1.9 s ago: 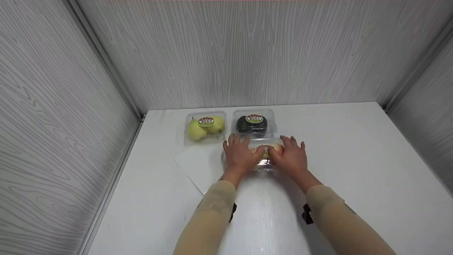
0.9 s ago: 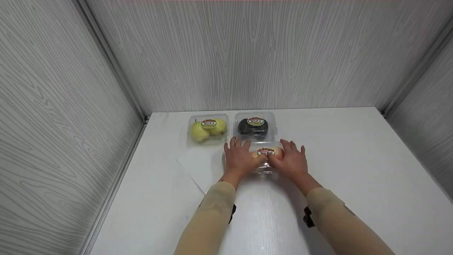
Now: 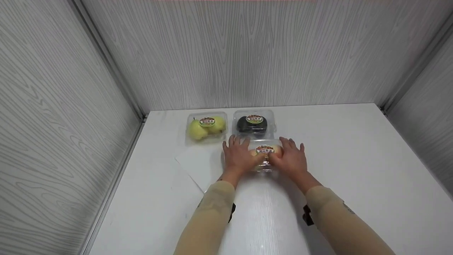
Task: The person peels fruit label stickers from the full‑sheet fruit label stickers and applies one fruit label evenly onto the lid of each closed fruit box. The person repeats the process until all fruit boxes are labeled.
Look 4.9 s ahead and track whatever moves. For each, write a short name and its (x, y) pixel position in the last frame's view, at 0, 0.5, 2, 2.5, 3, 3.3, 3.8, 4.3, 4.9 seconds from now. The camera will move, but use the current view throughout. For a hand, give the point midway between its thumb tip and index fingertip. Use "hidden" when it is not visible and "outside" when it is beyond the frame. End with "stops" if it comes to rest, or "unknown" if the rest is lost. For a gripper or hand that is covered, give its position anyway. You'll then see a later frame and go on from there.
oval fruit label sticker: (265, 151) (265, 151) (265, 151) (265, 151) (265, 151) (266, 151) (268, 153) (273, 153) (282, 152)
clear plastic box of peaches: (265, 155) (265, 155) (265, 155) (265, 155) (265, 155) (265, 156) (268, 157) (273, 157) (281, 157)
left hand: (254, 142) (253, 141) (251, 142) (251, 152) (251, 156) (250, 156) (253, 158) (258, 158) (266, 157)
right hand: (273, 142) (274, 142) (277, 142) (275, 153) (276, 155) (277, 156) (280, 157) (285, 159) (293, 157)

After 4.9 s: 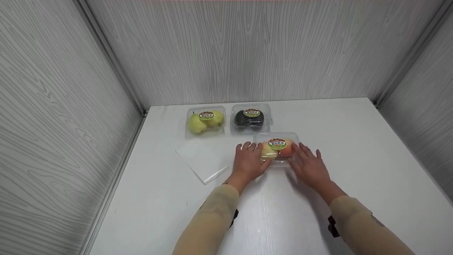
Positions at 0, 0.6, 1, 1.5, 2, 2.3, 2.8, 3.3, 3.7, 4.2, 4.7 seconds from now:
oval fruit label sticker: (277, 144) (284, 142) (290, 142) (295, 139) (299, 137) (302, 134) (302, 130) (302, 124) (301, 121) (299, 117) (299, 114)
clear plastic box of peaches: (277, 149) (283, 147) (289, 147) (294, 144) (298, 142) (301, 139) (301, 134) (301, 129) (300, 125) (299, 121) (297, 119)
left hand: (263, 148) (270, 147) (275, 145) (281, 143) (285, 141) (287, 138) (289, 133) (288, 129) (287, 125) (287, 122) (286, 119)
right hand: (288, 148) (295, 148) (301, 147) (306, 145) (310, 142) (312, 140) (313, 134) (312, 129) (311, 125) (310, 121) (308, 118)

